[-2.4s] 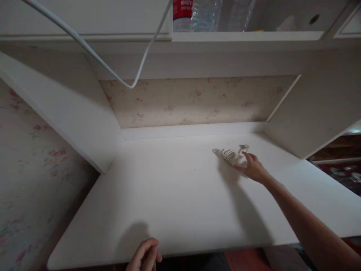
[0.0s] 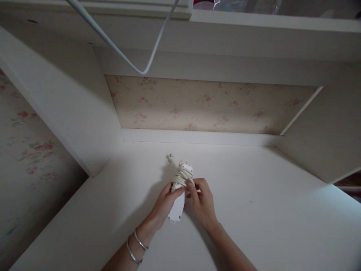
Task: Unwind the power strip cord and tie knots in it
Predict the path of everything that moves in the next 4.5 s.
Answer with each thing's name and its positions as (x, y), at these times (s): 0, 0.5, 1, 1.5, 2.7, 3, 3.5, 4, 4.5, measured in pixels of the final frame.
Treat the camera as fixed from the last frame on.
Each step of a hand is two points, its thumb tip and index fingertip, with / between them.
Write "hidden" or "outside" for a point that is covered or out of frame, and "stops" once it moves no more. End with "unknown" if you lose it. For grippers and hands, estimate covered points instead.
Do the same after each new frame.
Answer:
white power strip with cord: (180, 191) (185, 195) (188, 211) (172, 193) (182, 209) (179, 212) (175, 196) (179, 205) (173, 193)
left hand: (185, 188)/(185, 186) (183, 188)/(192, 198) (191, 212)/(196, 212) (176, 185)/(182, 195) (185, 211)/(190, 202) (185, 208)/(188, 201) (179, 192)/(183, 188) (182, 204)/(186, 197) (178, 187)/(180, 183)
right hand: (190, 184)/(188, 185) (211, 173)/(207, 177) (215, 171)/(211, 175) (234, 171)/(234, 175) unknown

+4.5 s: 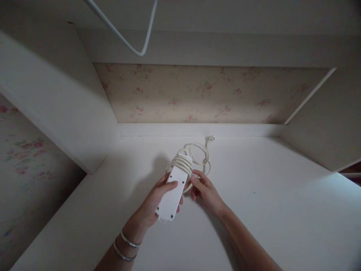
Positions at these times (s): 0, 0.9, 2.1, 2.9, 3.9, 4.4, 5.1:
white power strip with cord: (174, 188) (175, 190) (190, 227) (173, 184) (185, 207) (177, 193) (163, 228)
left hand: (178, 182)/(181, 177) (179, 184)/(182, 180) (188, 232)/(199, 213) (176, 180)/(179, 176) (188, 205)/(192, 193) (178, 191)/(183, 185) (164, 238)/(174, 219)
right hand: (192, 178)/(188, 174) (194, 175)/(187, 177) (211, 165)/(206, 164) (193, 176)/(188, 176) (216, 165)/(214, 165) (203, 170)/(199, 167) (243, 166)/(243, 161)

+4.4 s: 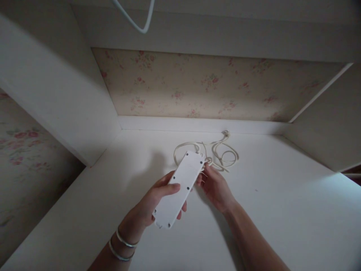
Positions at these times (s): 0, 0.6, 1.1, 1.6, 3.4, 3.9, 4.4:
white power strip with cord: (179, 189) (165, 224) (108, 186) (93, 183) (87, 181) (81, 183) (53, 193)
left hand: (181, 187)/(186, 181) (165, 234)/(175, 214) (106, 194)/(101, 182) (102, 188)/(97, 174) (162, 149)/(162, 151) (180, 167)/(184, 161) (226, 193)/(213, 181)
right hand: (206, 166)/(202, 163) (249, 163)/(249, 158) (225, 201)/(211, 194) (217, 144)/(216, 138) (278, 138)/(272, 134) (280, 135)/(273, 129) unknown

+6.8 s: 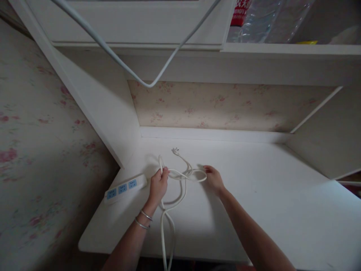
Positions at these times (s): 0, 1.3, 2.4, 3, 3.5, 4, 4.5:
left hand: (166, 168)/(169, 173) (169, 173)/(169, 176) (172, 189)/(171, 185) (169, 186)/(166, 177) (173, 189)/(172, 182) (168, 194)/(169, 181) (172, 189)/(174, 191)
right hand: (205, 169)/(203, 164) (236, 172)/(236, 166) (241, 174)/(241, 175) (219, 178)/(214, 173) (226, 190)/(224, 190) (213, 175)/(210, 178) (188, 174)/(183, 169)

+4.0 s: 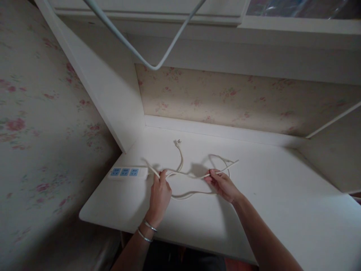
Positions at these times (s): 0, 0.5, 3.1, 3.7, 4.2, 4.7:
left hand: (163, 182)/(167, 170) (169, 178)/(170, 181) (204, 177)/(207, 169) (216, 164)/(214, 169) (162, 134)/(162, 143) (190, 148)/(192, 153)
right hand: (212, 170)/(208, 173) (185, 165)/(181, 161) (255, 183)/(252, 180) (248, 176)/(253, 165) (255, 173)/(254, 173) (259, 180)/(260, 174)

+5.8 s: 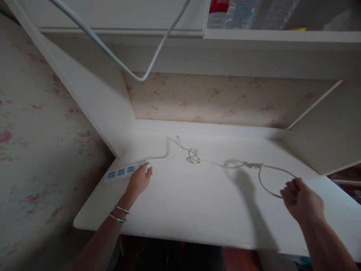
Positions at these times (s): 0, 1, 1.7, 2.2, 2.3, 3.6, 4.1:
left hand: (152, 168)/(153, 167) (168, 174)/(165, 166) (184, 179)/(189, 180) (204, 184)/(216, 185) (203, 182)/(213, 181) (155, 160)/(161, 156) (171, 178)/(171, 179)
right hand: (292, 177)/(297, 188) (231, 139)/(227, 137) (199, 168)/(190, 179) (231, 202)/(231, 186) (240, 198)/(236, 191) (197, 205)/(186, 195) (188, 189)/(182, 183)

